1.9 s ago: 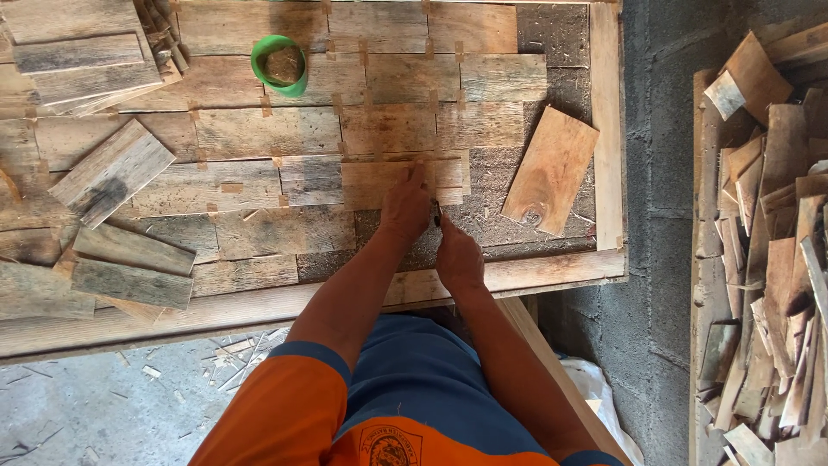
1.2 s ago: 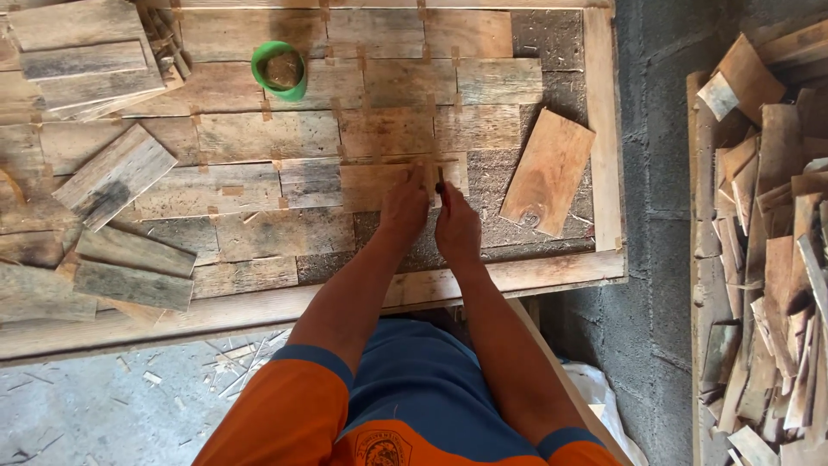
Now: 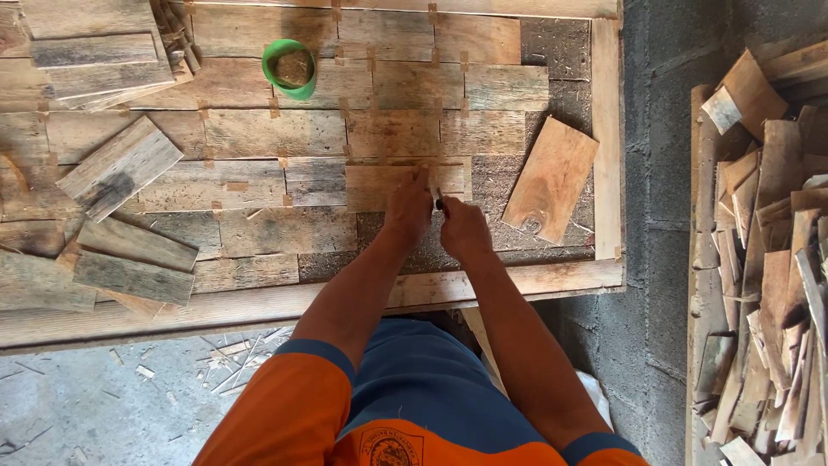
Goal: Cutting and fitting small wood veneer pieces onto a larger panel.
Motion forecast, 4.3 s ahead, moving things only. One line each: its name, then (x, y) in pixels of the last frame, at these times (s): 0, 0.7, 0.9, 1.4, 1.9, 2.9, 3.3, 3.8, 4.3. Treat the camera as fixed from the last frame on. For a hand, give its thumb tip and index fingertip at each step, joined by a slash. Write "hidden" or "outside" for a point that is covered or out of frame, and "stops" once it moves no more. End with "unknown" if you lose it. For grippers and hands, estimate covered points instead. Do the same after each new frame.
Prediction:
red utility knife: (441, 206) (446, 230) (453, 207) (441, 188) (438, 187) (449, 211) (440, 184) (440, 181) (456, 227)
left hand: (423, 213)/(422, 204) (425, 213)/(426, 197) (422, 206)/(424, 195) (422, 207)/(425, 189) (422, 208)/(422, 194) (422, 207)/(425, 190) (423, 204)/(427, 179) (426, 206)/(426, 191) (424, 212)/(427, 196)
right hand: (447, 213)/(441, 204) (455, 240)/(449, 224) (454, 220)/(452, 203) (443, 199)/(445, 177) (446, 196)/(442, 182) (453, 220)/(449, 205) (442, 195)/(443, 177) (446, 189)/(443, 175) (457, 236)/(457, 219)

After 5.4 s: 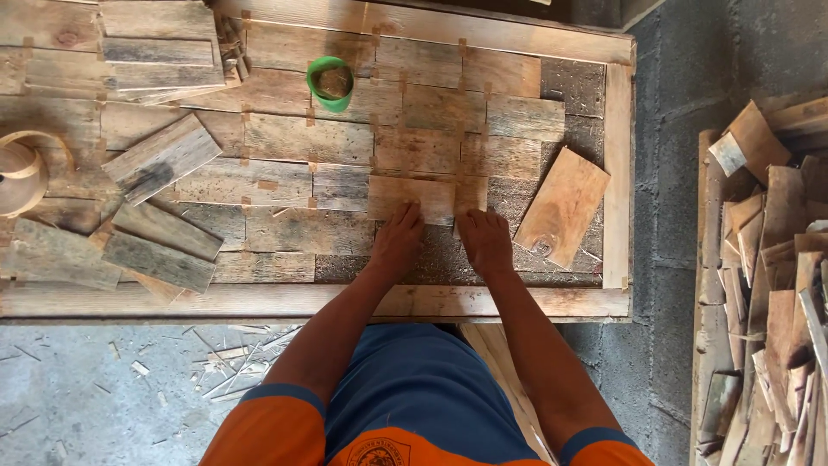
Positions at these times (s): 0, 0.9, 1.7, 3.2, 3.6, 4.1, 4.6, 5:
narrow veneer piece with dark spot: (410, 199) (413, 199) (413, 199) (400, 194) (530, 215) (565, 255) (581, 249) (584, 240)
tan rectangular veneer piece: hidden hidden hidden (394, 206) (394, 206) (407, 200) (408, 207) (399, 189)
small veneer offcut: (470, 198) hidden (278, 370) hidden hidden hidden hidden hidden
left hand: (420, 243)/(420, 216) (398, 272)/(391, 254) (274, 369)/(279, 366) (261, 298)/(251, 296) (381, 245)/(383, 233) (389, 222)/(406, 177) (393, 212)/(409, 185) (375, 176)/(385, 175)
right hand: (467, 236)/(461, 217) (437, 252)/(446, 235) (371, 292)/(360, 265) (428, 231)/(432, 182) (500, 252)/(533, 235) (530, 278)/(558, 274) (543, 265)/(574, 267) (543, 260)/(576, 261)

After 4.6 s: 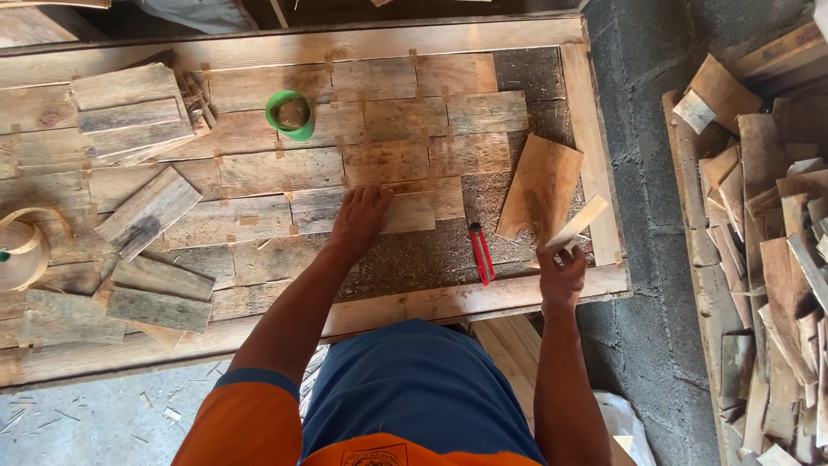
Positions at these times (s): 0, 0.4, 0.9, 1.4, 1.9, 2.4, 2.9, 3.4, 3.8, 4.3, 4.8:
red utility knife: (480, 251) (480, 251) (480, 251) (480, 251) (480, 251) (480, 251) (480, 251) (480, 251) (475, 253) (471, 255) (501, 235)
narrow veneer piece with dark spot: (574, 225) (576, 216) (586, 219) (589, 214) (579, 198) (489, 194) (488, 181) (405, 219) (380, 226) (388, 224) (404, 222)
tan rectangular veneer piece: (393, 214) (380, 197) (300, 199) stops
wide reddish veneer piece with knot: (541, 190) (541, 190) (541, 190) (541, 190) (538, 187) (450, 209) (405, 235) (397, 242) (399, 248) (404, 247) (418, 246)
left hand: (378, 221)/(388, 192) (353, 189)/(363, 186) (272, 197)/(271, 191) (325, 209)/(317, 198) (378, 240)/(372, 226) (376, 210)/(385, 208) (357, 234)/(355, 225) (348, 238)/(342, 226) (349, 236)/(343, 224) (352, 237)/(346, 226) (367, 239)/(358, 223)
right hand: (538, 249)/(572, 244) (537, 243)/(574, 238) (557, 235)/(569, 237) (581, 225)/(570, 223) (556, 214)/(581, 219) (489, 236)/(514, 196) (483, 227)/(512, 184) (431, 247)/(432, 196) (411, 247)/(401, 200) (469, 240)/(489, 225) (494, 246)/(517, 232)

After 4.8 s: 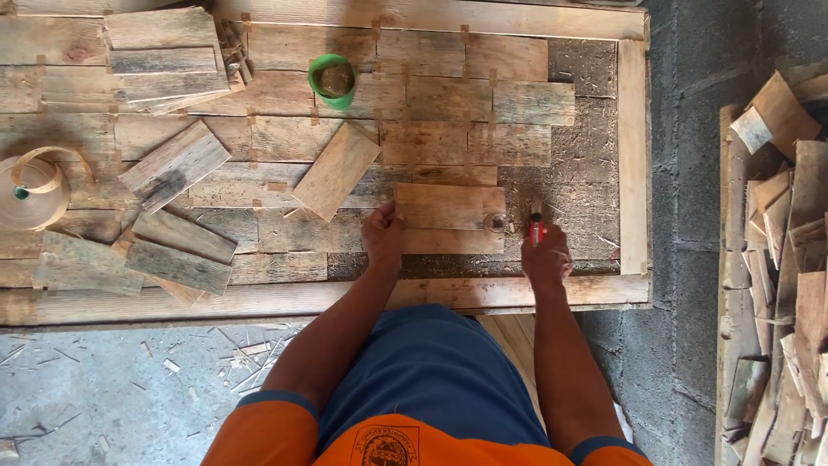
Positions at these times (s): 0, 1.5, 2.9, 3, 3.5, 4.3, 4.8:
left hand: (400, 218)/(392, 202) (400, 215)/(396, 185) (416, 208)/(424, 197) (416, 207)/(425, 193) (417, 200)/(423, 182) (423, 199)/(431, 177) (423, 203)/(431, 176)
right hand: (526, 241)/(550, 229) (478, 230)/(490, 213) (481, 226)/(488, 221) (482, 227)/(488, 221) (478, 230)/(490, 226) (478, 232)/(498, 221) (474, 231)/(496, 220)

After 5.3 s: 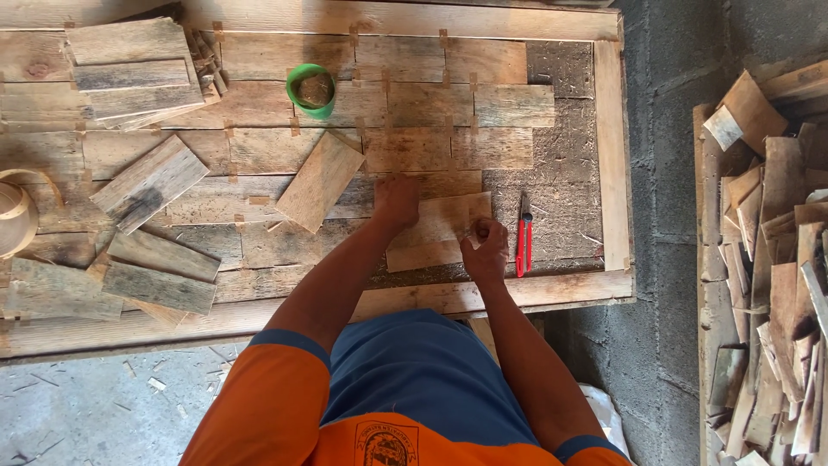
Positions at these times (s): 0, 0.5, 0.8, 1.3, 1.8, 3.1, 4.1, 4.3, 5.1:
narrow veneer piece with dark spot: (431, 219) (439, 215) (445, 181) (437, 209) (441, 221) (472, 254) (483, 207) (458, 205) (454, 204)
wide reddish veneer piece with knot: (440, 242) (452, 230) (485, 173) (470, 182) (468, 192) (419, 248) (439, 210) (479, 216) (477, 220)
left hand: (406, 207)/(407, 194) (412, 211)/(422, 196) (428, 202)/(425, 185) (425, 222)/(419, 210) (423, 227)/(419, 214) (442, 210)/(458, 197) (420, 187)/(428, 190) (423, 192)/(436, 193) (430, 200)/(437, 195)
right hand: (461, 238)/(482, 226) (478, 222)/(506, 200) (479, 211)/(527, 187) (463, 219)/(475, 210) (467, 224)/(492, 195) (503, 249)/(503, 243) (502, 220)/(500, 219) (485, 218)/(485, 213) (472, 216)/(474, 214)

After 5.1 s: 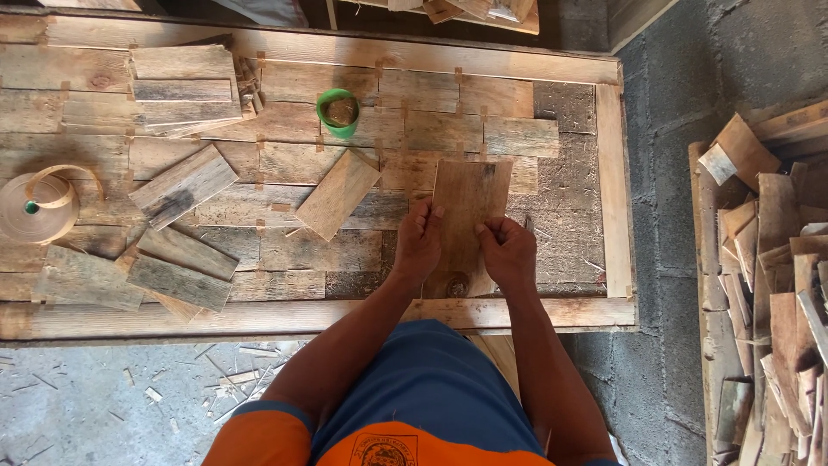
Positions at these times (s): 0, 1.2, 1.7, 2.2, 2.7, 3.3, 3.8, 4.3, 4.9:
narrow veneer piece with dark spot: (462, 215) (450, 234) (445, 254) (446, 257) (444, 227) (424, 212) stops
wide reddish veneer piece with knot: (483, 230) (474, 217) (466, 252) (466, 255) (472, 217) (451, 223) (449, 212) stops
left hand: (440, 208)/(447, 205) (400, 218)/(391, 196) (397, 253)/(397, 248) (400, 255)/(401, 252) (414, 210)/(411, 209) (416, 207)/(415, 205) (412, 208)/(403, 199) (403, 211)/(399, 202) (401, 205)/(388, 185)
right hand: (478, 227)/(480, 227) (488, 256)/(496, 254) (477, 264)/(487, 259) (478, 265)/(487, 263) (463, 270)/(473, 272) (449, 263)/(454, 260) (430, 248)/(446, 204) (429, 249)/(445, 207) (432, 251)/(443, 211)

